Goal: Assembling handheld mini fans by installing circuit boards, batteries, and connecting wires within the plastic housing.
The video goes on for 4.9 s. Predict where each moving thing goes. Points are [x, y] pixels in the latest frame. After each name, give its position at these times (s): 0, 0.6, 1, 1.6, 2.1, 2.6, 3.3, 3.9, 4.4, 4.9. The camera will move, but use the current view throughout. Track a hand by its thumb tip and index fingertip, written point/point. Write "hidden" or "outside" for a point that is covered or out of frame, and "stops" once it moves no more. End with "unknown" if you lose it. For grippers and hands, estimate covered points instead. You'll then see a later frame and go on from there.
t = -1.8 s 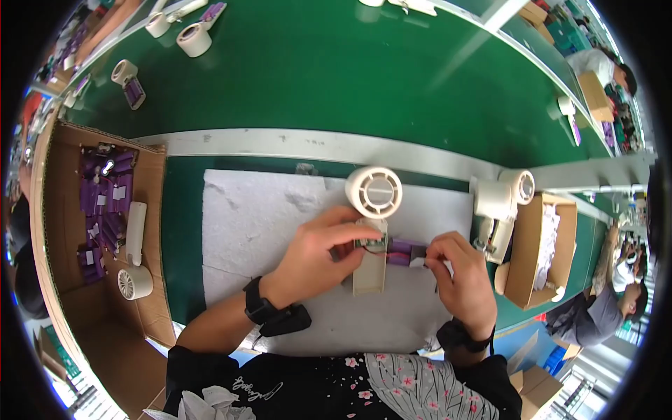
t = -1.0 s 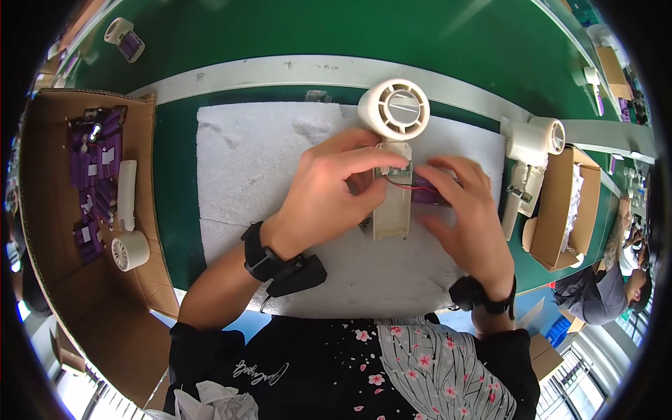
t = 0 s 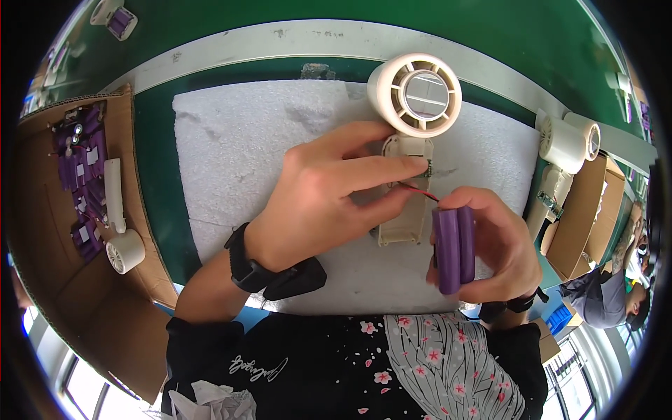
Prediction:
cream mini fan with open handle: [410, 145] [392, 135] [396, 135] [389, 136] [374, 140] [373, 133] [389, 180] hidden hidden hidden
purple battery pack: [455, 248] [399, 222] [401, 216] [397, 214] [380, 206] [373, 205] [376, 254] hidden hidden hidden
left hand: [382, 187]/[413, 160] [391, 190]/[419, 163] [378, 191]/[418, 164] [396, 193]/[421, 163] [390, 214]/[423, 162] [392, 214]/[424, 162] [400, 197]/[429, 146] [385, 144]/[394, 121] [386, 141]/[396, 128] [398, 132]/[402, 125]
right hand: [454, 309]/[433, 200] [413, 257]/[410, 201] [416, 255]/[412, 216] [414, 252]/[417, 222] [407, 245]/[441, 244] [409, 237]/[414, 195] [407, 226]/[410, 174] unknown

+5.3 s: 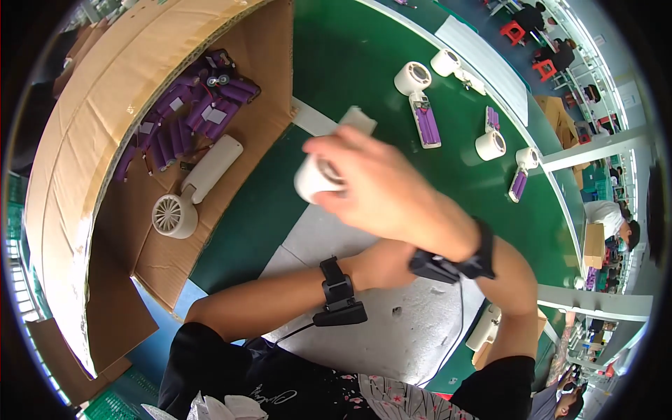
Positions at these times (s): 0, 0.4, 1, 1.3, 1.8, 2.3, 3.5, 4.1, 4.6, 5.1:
cream mini fan with dangling circuit board: [334, 157] [282, 151] stops
cream mini fan with mirrored center: [458, 71] [458, 71] [475, 91] [486, 111] [483, 233] [434, 290] [442, 290] [436, 281] stops
purple battery pack: hidden hidden hidden hidden hidden hidden [440, 338] [434, 314] stops
left hand: [425, 268]/[431, 264] [425, 267]/[431, 261] [430, 262]/[434, 260] [430, 258]/[435, 257] [406, 259]/[415, 246] [127, 159]/[116, 148] [427, 336]/[447, 317] [408, 303]/[426, 279] [400, 304]/[424, 299] [403, 308]/[425, 306]
right hand: [330, 194]/[315, 148] [287, 172]/[273, 137] [485, 116]/[485, 104] [491, 123]/[495, 123] [490, 251]/[496, 245] [411, 333]/[417, 311] [463, 308]/[449, 299] [418, 302]/[429, 289] [412, 310]/[422, 301] [411, 311]/[420, 300]

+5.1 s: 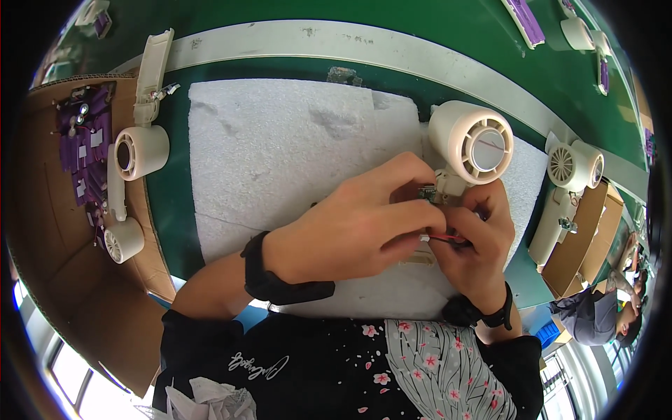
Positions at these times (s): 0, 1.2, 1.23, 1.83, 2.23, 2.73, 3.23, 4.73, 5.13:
purple battery pack: [469, 227] [484, 227] [484, 227] [473, 226] [472, 225] [472, 224] [471, 224] [467, 230] [467, 229]
left hand: [406, 229]/[437, 227] [419, 234]/[434, 216] [421, 235]/[434, 215] [420, 226]/[438, 209] [415, 222]/[440, 206] [403, 223]/[440, 190] [407, 223]/[432, 184] [407, 217]/[452, 195] [410, 211]/[444, 193]
right hand: [428, 225]/[434, 210] [440, 233]/[443, 219] [440, 232]/[443, 218] [433, 226]/[439, 212] [434, 223]/[437, 211] [433, 224]/[434, 209] [437, 223]/[435, 207] [434, 225]/[459, 193] [431, 220]/[460, 196]

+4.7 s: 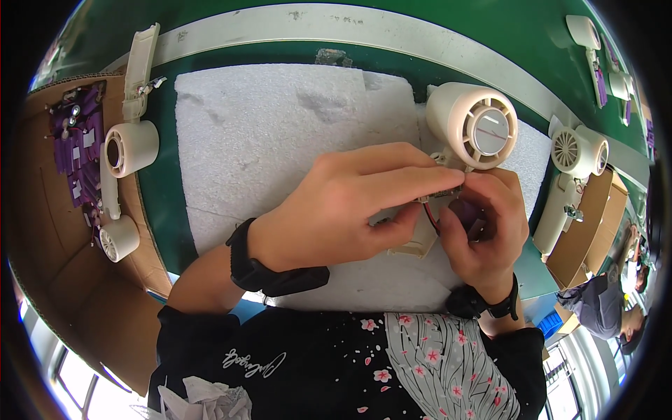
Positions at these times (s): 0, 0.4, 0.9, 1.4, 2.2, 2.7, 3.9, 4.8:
left hand: [405, 205]/[452, 180] [408, 198]/[443, 178] [406, 204]/[435, 192] [407, 202]/[437, 191] [406, 195]/[435, 184] [405, 197]/[435, 185] [411, 203]/[448, 176] [416, 203]/[460, 170]
right hand: [433, 213]/[459, 178] [431, 207]/[461, 181] [429, 213]/[459, 193] [435, 210]/[454, 178] [433, 202]/[451, 168] [433, 202]/[452, 169] [443, 207]/[458, 183] [445, 203]/[457, 186]

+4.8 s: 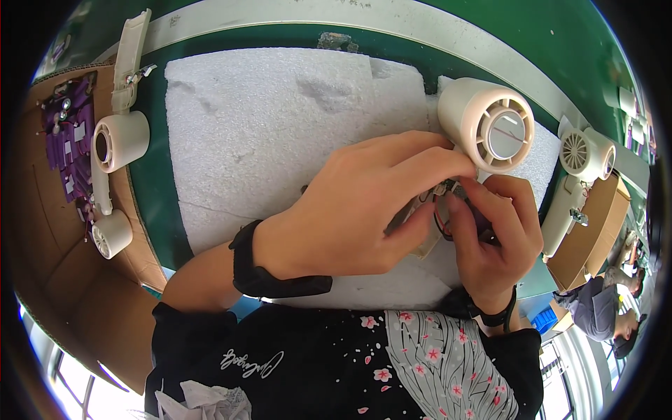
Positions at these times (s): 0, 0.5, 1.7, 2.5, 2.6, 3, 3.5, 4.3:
cream mini fan with mirrored center: [462, 168] [454, 175] [441, 142] stops
purple battery pack: [480, 220] [487, 218] [474, 192] stops
left hand: [422, 200]/[470, 168] [413, 197]/[465, 196] [396, 170]/[441, 162] stops
right hand: [451, 200]/[465, 184] [450, 210]/[472, 190] [481, 217]/[491, 199] [484, 220]/[490, 211] stops

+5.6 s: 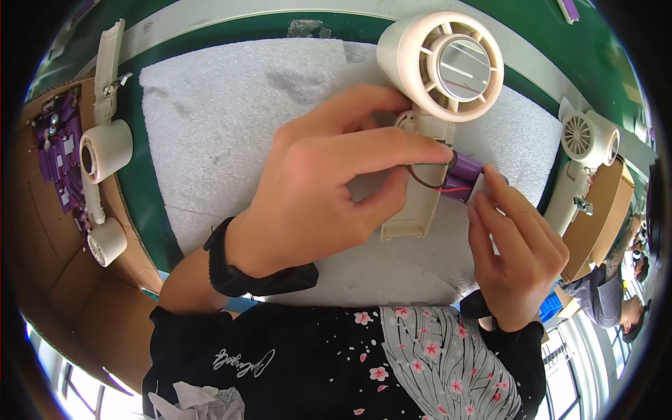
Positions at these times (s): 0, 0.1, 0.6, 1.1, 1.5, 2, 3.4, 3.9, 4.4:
cream mini fan with mirrored center: [432, 128] [432, 128] [429, 123] [430, 128] [430, 133] [419, 131] [406, 119] stops
purple battery pack: [471, 181] [471, 181] [471, 177] [470, 182] [470, 181] [461, 179] stops
left hand: [381, 164]/[428, 150] [381, 165]/[428, 150] [386, 159]/[432, 144] [380, 165]/[430, 150] [384, 168]/[433, 152] [384, 169]/[428, 153] [376, 154]/[416, 136] stops
right hand: [482, 208]/[488, 201] [482, 208]/[489, 201] [477, 205]/[481, 195] [481, 209]/[487, 202] [485, 211]/[490, 205] [474, 208]/[482, 200] [465, 191]/[476, 190] [470, 192]/[482, 191] [471, 195]/[485, 195]

